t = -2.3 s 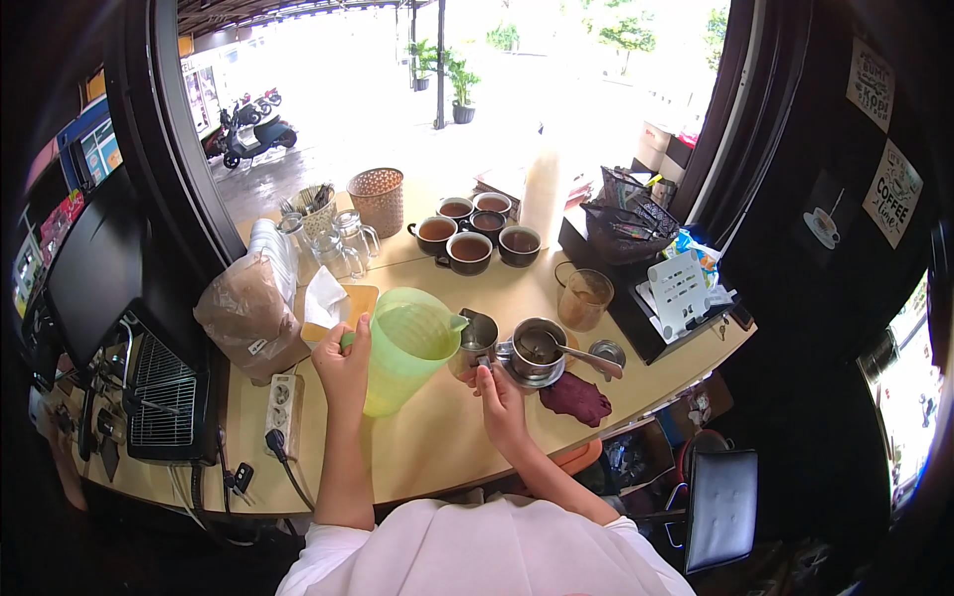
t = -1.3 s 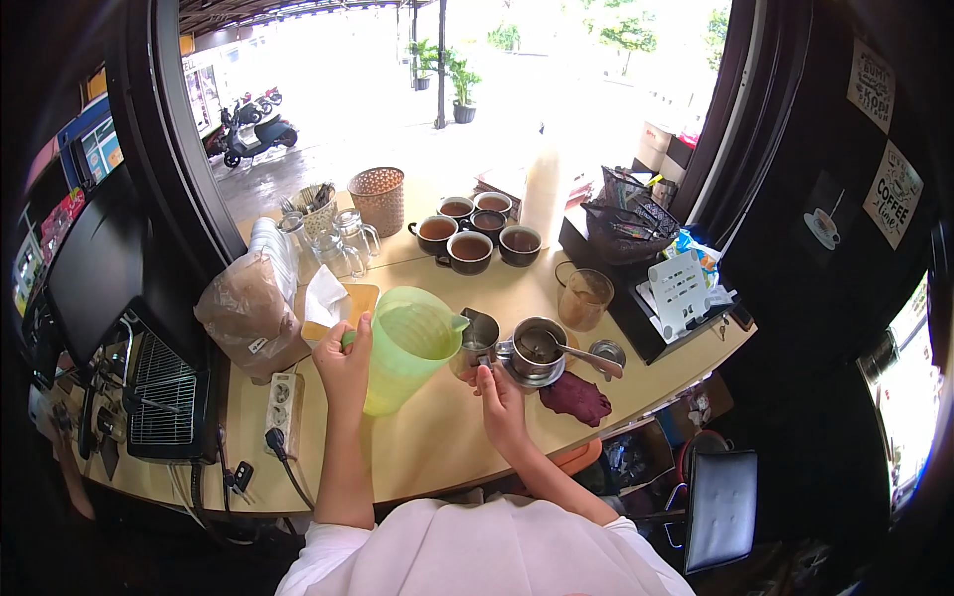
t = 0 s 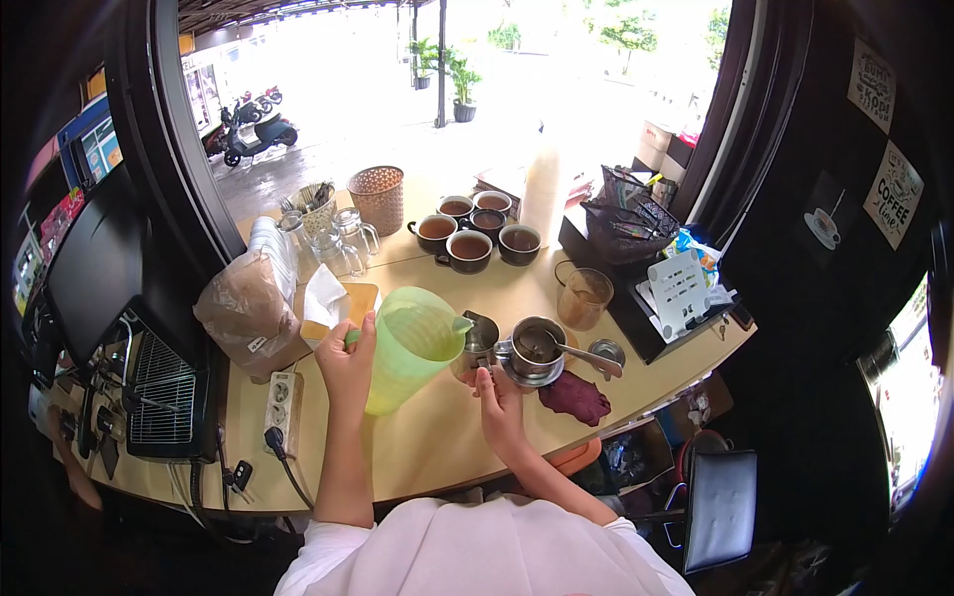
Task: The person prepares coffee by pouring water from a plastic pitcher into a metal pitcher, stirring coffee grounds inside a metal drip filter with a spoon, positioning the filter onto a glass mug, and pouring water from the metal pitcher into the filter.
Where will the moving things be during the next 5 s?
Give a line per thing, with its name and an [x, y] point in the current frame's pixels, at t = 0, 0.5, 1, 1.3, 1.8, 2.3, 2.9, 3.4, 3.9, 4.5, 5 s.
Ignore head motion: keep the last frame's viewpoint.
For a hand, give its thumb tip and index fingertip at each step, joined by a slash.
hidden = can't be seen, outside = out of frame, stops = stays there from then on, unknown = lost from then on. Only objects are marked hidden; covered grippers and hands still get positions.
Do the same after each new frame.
green plastic pitcher: [410, 347] [411, 347] [413, 349] [408, 350] [398, 344] [404, 337] [406, 332] [445, 322] stops
small steel pitcher: [477, 347] [476, 347] [475, 348] [475, 349] [470, 353] [468, 359] [468, 360] [473, 362] [473, 362] [473, 367] [470, 372]
left hand: [370, 317]/[357, 352] [370, 317]/[358, 352] [367, 316]/[356, 352] [357, 315]/[350, 352] [342, 314]/[346, 344] [350, 313]/[362, 336] [351, 318]/[360, 330] [422, 344]/[366, 322] [423, 331]/[369, 310] [467, 394]/[454, 393] [461, 400]/[457, 403]
right hand: [482, 372]/[470, 381] [481, 373]/[470, 382] [482, 372]/[470, 382] [480, 373]/[469, 382] [477, 377]/[467, 390] [477, 384]/[468, 394] [475, 387]/[466, 395] [476, 394]/[470, 401] [487, 403]/[484, 397] [487, 419]/[480, 405] [484, 441]/[471, 425]

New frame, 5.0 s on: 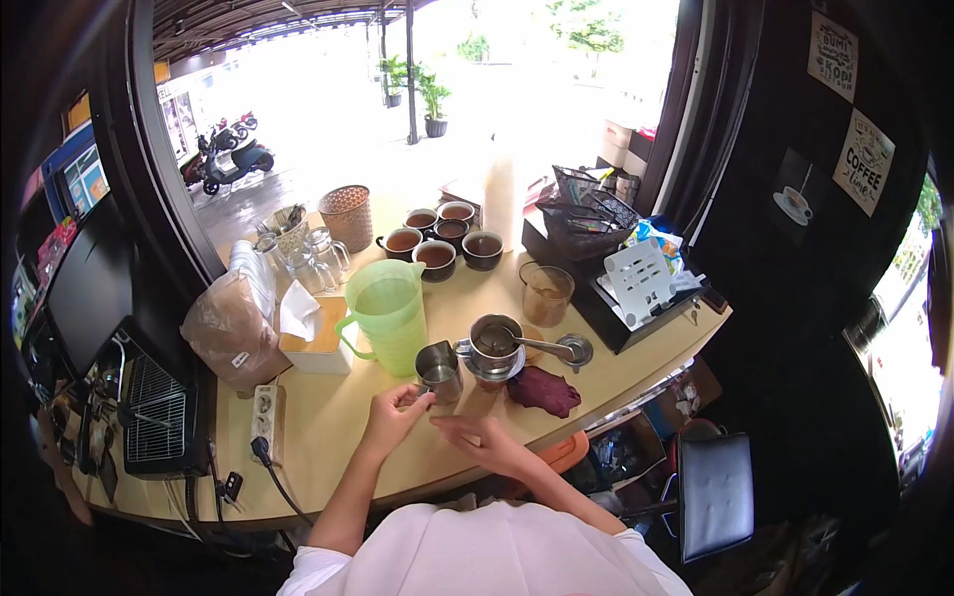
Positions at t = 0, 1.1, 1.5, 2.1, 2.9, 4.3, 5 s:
small steel pitcher: [438, 372] [407, 386] [400, 357] [440, 305] [467, 284] [449, 274] [433, 269]
left hand: [430, 398]/[427, 402] [372, 359]/[374, 379] [361, 319]/[362, 339] [404, 256]/[404, 279] [443, 231]/[440, 254] [417, 223]/[419, 243] [398, 221]/[394, 244]
right hand: [452, 435]/[439, 421] [561, 369]/[564, 338] [557, 363]/[561, 328] [560, 353]/[552, 330] [545, 357]/[540, 329] [531, 372]/[541, 379] [387, 363]/[425, 314]

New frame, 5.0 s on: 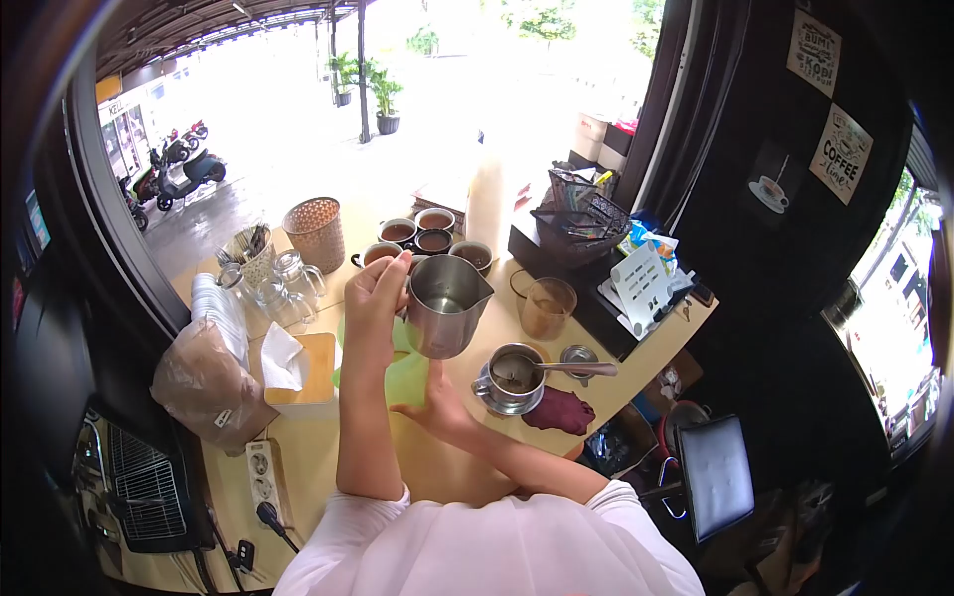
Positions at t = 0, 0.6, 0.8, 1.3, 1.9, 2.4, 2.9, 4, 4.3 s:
green plastic pitcher: [391, 358] [380, 343] [376, 314] stops
small steel pitcher: [446, 305] [453, 308] [459, 313] [471, 329] [467, 347] [467, 346] [470, 342] [477, 343] [479, 343]
left hand: [405, 256]/[404, 286] [415, 259]/[415, 286] [427, 262]/[428, 287] [444, 280]/[430, 315] [441, 308]/[432, 340] [448, 304]/[434, 333] [459, 298]/[438, 325] [477, 303]/[450, 326] [474, 304]/[447, 326]
right hand: [393, 406]/[428, 347] [391, 391]/[417, 341] [419, 419]/[432, 368] [570, 397]/[576, 372] [592, 362]/[582, 354] [599, 362]/[589, 356] [595, 362]/[583, 354] [586, 364]/[574, 358] [587, 363]/[575, 359]

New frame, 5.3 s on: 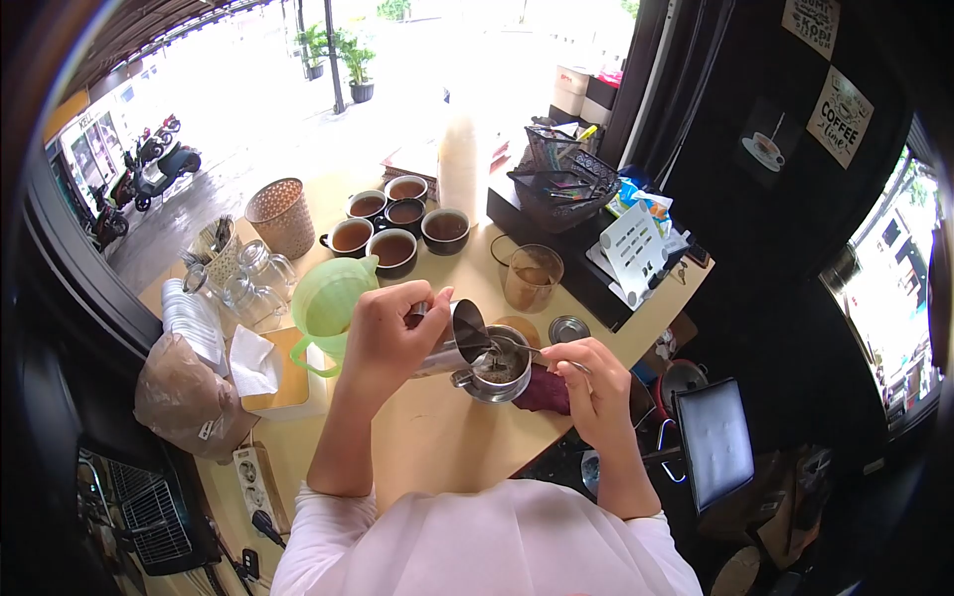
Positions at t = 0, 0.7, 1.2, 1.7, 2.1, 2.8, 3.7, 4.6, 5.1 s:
small steel pitcher: [452, 337] [452, 341] [451, 339] [448, 336] [452, 338] [452, 331] [423, 364] [430, 383] [431, 384]
metal spoon: [534, 353] [535, 356] [531, 355] [535, 354] [530, 357] [542, 355] [547, 351] [571, 328] [570, 278]
left hand: [448, 296]/[423, 323] [445, 301]/[420, 326] [445, 298]/[422, 323] [441, 297]/[418, 322] [443, 295]/[418, 323] [421, 281]/[405, 320] [367, 337]/[373, 369] [386, 357]/[392, 379] [394, 360]/[395, 385]
right hand: [566, 358]/[555, 352] [564, 361]/[555, 357] [558, 368]/[551, 358] [560, 368]/[553, 359] [557, 371]/[549, 361] [572, 366]/[564, 358] [579, 352]/[564, 347] [634, 325]/[612, 322] [601, 281]/[592, 283]

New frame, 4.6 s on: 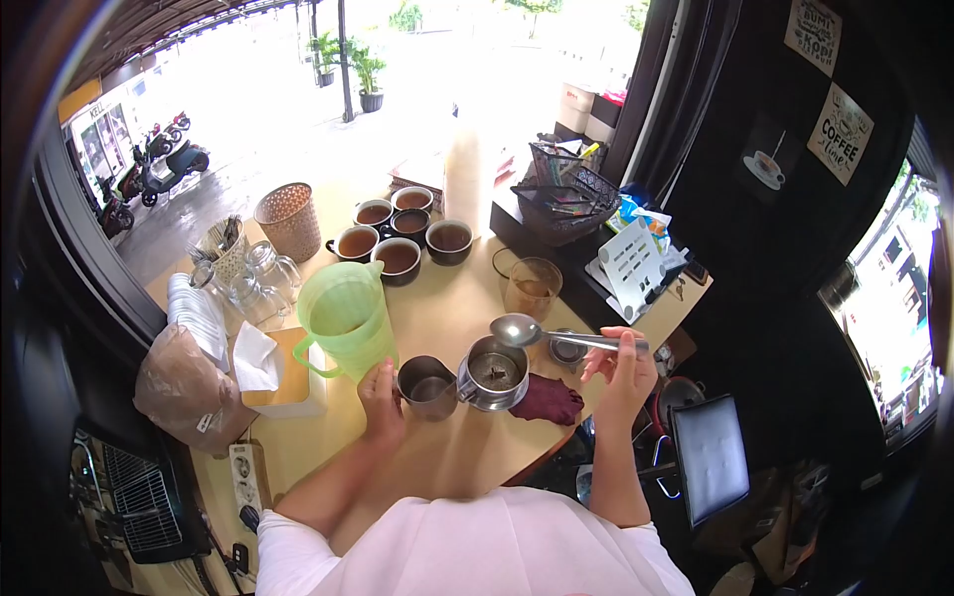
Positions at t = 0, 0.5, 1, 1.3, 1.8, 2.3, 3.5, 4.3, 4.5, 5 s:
metal spoon: [566, 337] [567, 290] [547, 287] [548, 285] [558, 288] [578, 351] [576, 303] [551, 291] [552, 290] [570, 306]
right hand: [628, 335]/[606, 332] [597, 293]/[589, 295] [563, 272]/[562, 282] [564, 269]/[564, 285] [576, 286]/[574, 292] [633, 358]/[615, 360] [605, 309]/[600, 310] [564, 274]/[565, 287] [566, 276]/[566, 287] [589, 325]/[589, 324]

